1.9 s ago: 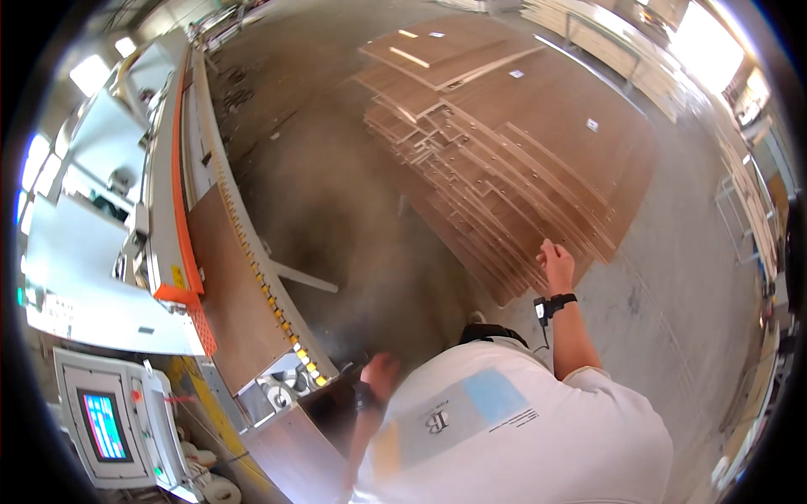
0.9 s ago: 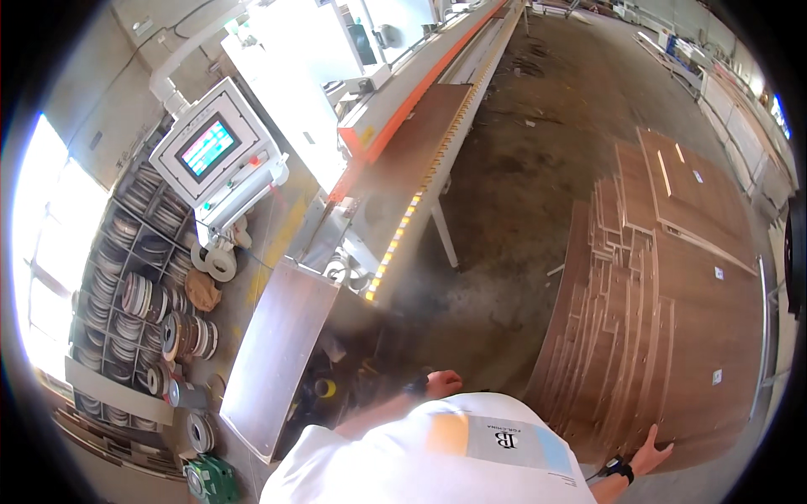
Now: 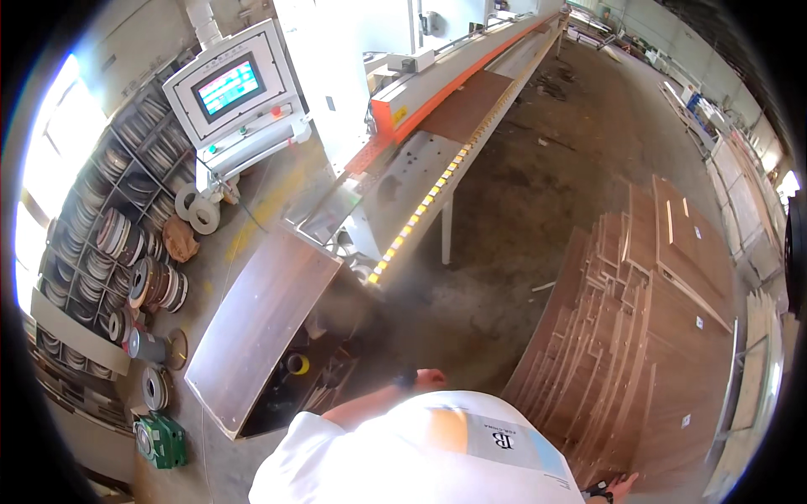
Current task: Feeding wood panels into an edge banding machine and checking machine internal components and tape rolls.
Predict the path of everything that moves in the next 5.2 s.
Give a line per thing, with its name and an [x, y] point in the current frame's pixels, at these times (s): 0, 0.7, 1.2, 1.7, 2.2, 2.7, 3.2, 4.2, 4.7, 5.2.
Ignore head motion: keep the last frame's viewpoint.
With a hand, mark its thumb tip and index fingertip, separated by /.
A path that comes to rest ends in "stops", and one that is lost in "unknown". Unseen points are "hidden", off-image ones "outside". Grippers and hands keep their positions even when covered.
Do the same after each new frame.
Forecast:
left hand: [445, 381]/[444, 378] [417, 374]/[416, 372] [400, 371]/[399, 370] [409, 370]/[407, 369] [408, 367]/[401, 369] [408, 371]/[402, 373] [399, 368]/[397, 367] [383, 355]/[381, 357] [372, 358]/[372, 362] [348, 408]/[350, 409]
right hand: [641, 470]/[634, 470] [617, 468]/[613, 473] [620, 464]/[612, 477] [620, 465]/[615, 479] [623, 466]/[618, 475] [625, 465]/[620, 472] [614, 467]/[600, 467] [546, 401]/[541, 407] [563, 410]/[563, 412] [611, 446]/[627, 442]

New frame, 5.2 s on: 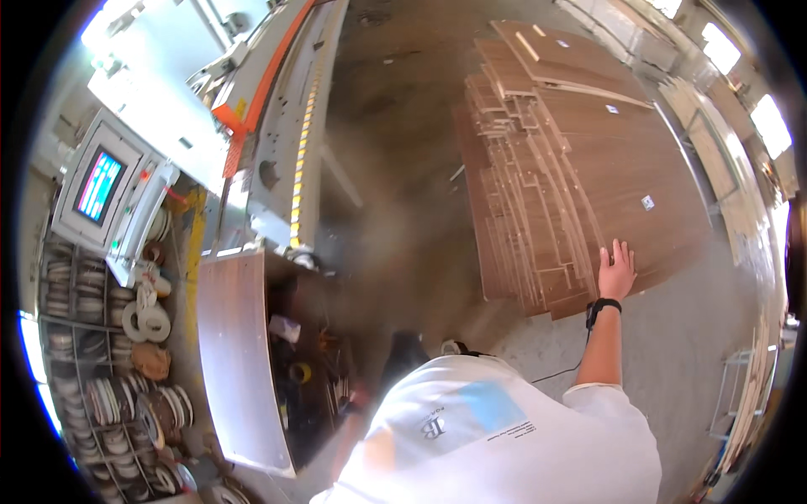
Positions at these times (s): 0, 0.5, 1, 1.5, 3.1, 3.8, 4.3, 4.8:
left hand: [365, 378]/[368, 378] [379, 439]/[381, 435] outside [300, 500]/[301, 498] [143, 329]/[144, 330] [135, 207]/[137, 209] [152, 155]/[153, 156] [178, 94]/[180, 94]
right hand: [604, 247]/[617, 236] [464, 313]/[468, 298] [283, 433]/[268, 406] [283, 430]/[272, 405] [153, 245]/[156, 248] [160, 187]/[164, 190] [175, 100]/[180, 96] [188, 99]/[192, 95]

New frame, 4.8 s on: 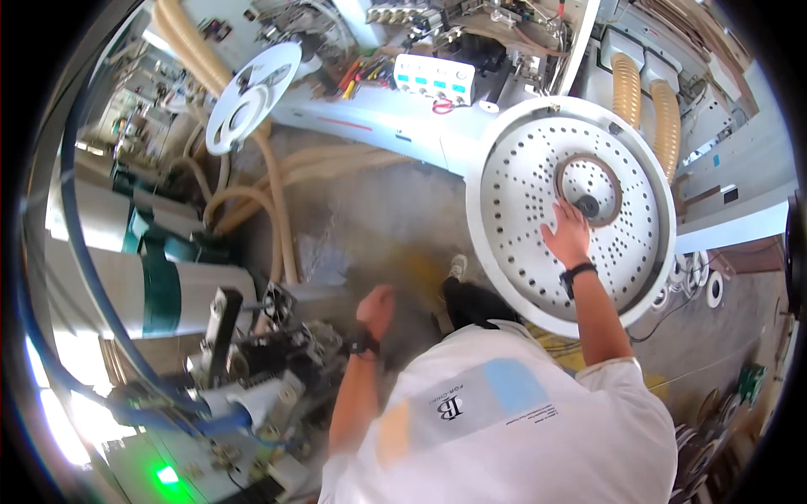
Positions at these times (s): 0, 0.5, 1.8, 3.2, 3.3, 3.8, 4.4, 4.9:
brown edge banding tape strip: hidden hidden [551, 90] [529, 49] [534, 48] [532, 35] [518, 21] [520, 28]
left hand: [387, 293]/[388, 287] [373, 204]/[376, 204] [537, 107]/[545, 107] [516, 51]/[520, 51] [503, 65]/[504, 66] outside [442, 27]/[444, 13] [443, 27]/[445, 17]
right hand: [547, 224]/[556, 202] [555, 213]/[562, 194] [552, 134]/[555, 136] [537, 87]/[536, 83] [541, 84]/[541, 80] [536, 66]/[535, 64] [527, 42]/[527, 41] [529, 50]/[532, 50]

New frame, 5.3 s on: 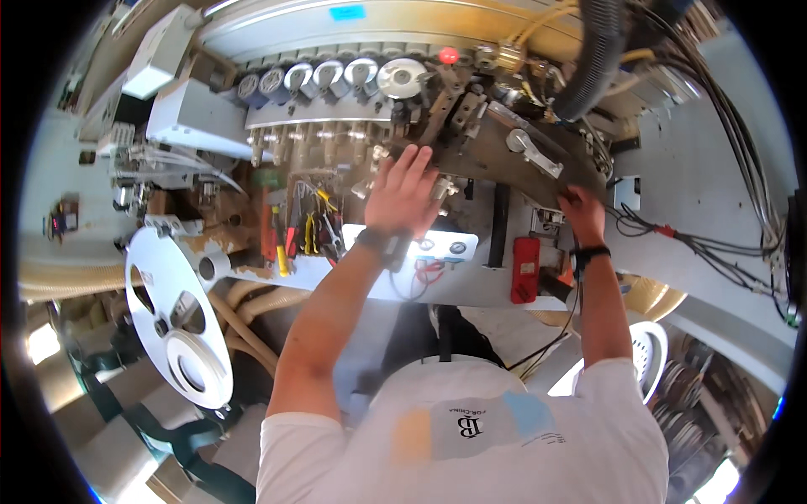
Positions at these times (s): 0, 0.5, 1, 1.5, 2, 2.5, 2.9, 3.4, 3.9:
brown edge banding tape strip: [565, 189] [570, 182] [581, 172] [584, 179] [586, 184] [586, 184] [592, 228] hidden hidden
left hand: [435, 198]/[432, 168] [442, 200]/[442, 172] [447, 198]/[449, 171] [441, 197]/[447, 179] [439, 197]/[446, 179] [440, 198]/[448, 180] [457, 286]/[467, 279] [513, 455]/[517, 454] [542, 500]/[542, 500]
right hand: [563, 196]/[568, 188] [572, 194]/[578, 190] [582, 178]/[584, 174] [584, 188]/[592, 184] [587, 189]/[597, 187] [587, 191]/[596, 188] [496, 341]/[497, 331] [477, 438]/[476, 437] [515, 469]/[514, 466]

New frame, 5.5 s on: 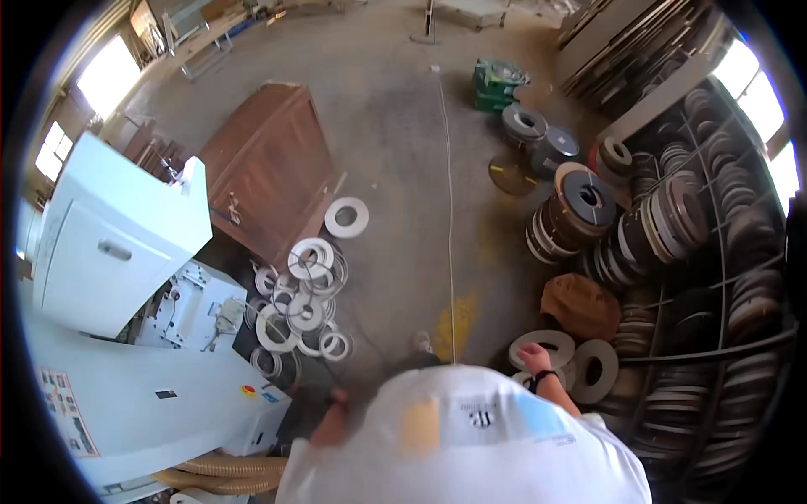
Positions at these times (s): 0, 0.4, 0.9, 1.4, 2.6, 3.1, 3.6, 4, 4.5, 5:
left hand: [346, 385]/[344, 385] [391, 237]/[396, 228] [356, 164]/[356, 166] [329, 87]/[328, 88] [244, 106]/[245, 108] [216, 122]/[215, 127] [197, 150]/[195, 155] [163, 167]/[162, 170] [149, 168]/[150, 172] [155, 163]/[155, 175]
right hand: [520, 349]/[521, 345] [519, 302]/[520, 304] [477, 128]/[477, 132] [442, 112]/[443, 117] [267, 89]/[270, 91] [188, 122]/[190, 125] [152, 138]/[155, 142] [155, 139]/[159, 141] [156, 139]/[156, 144] [154, 145]/[154, 151]

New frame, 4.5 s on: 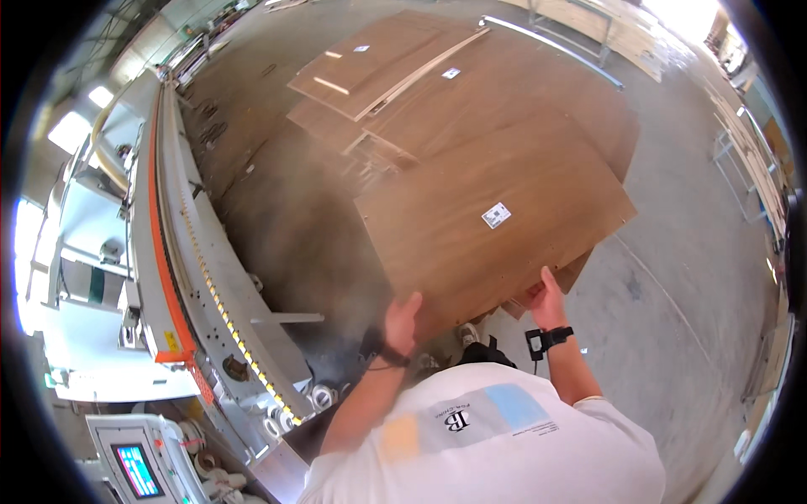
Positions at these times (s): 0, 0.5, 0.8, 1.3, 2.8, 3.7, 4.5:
brown wood panel with white label: [494, 217] [425, 262] [335, 324] [289, 415] [247, 372] stops
brown wood panel with white label: [605, 126] [605, 126] [605, 126] [605, 126] [605, 126] [605, 126] [536, 133]
left hand: [417, 292]/[418, 284] [364, 371]/[359, 352] [337, 439]/[334, 420] [357, 482]/[355, 472] [307, 423]/[315, 420] [362, 394]/[367, 393] [409, 379]/[412, 374]
right hand: [542, 266]/[530, 261] [507, 278]/[496, 271] [416, 301]/[408, 292] [303, 374]/[302, 371] [260, 322]/[272, 327] [513, 276]/[504, 284] [539, 233]/[534, 249]

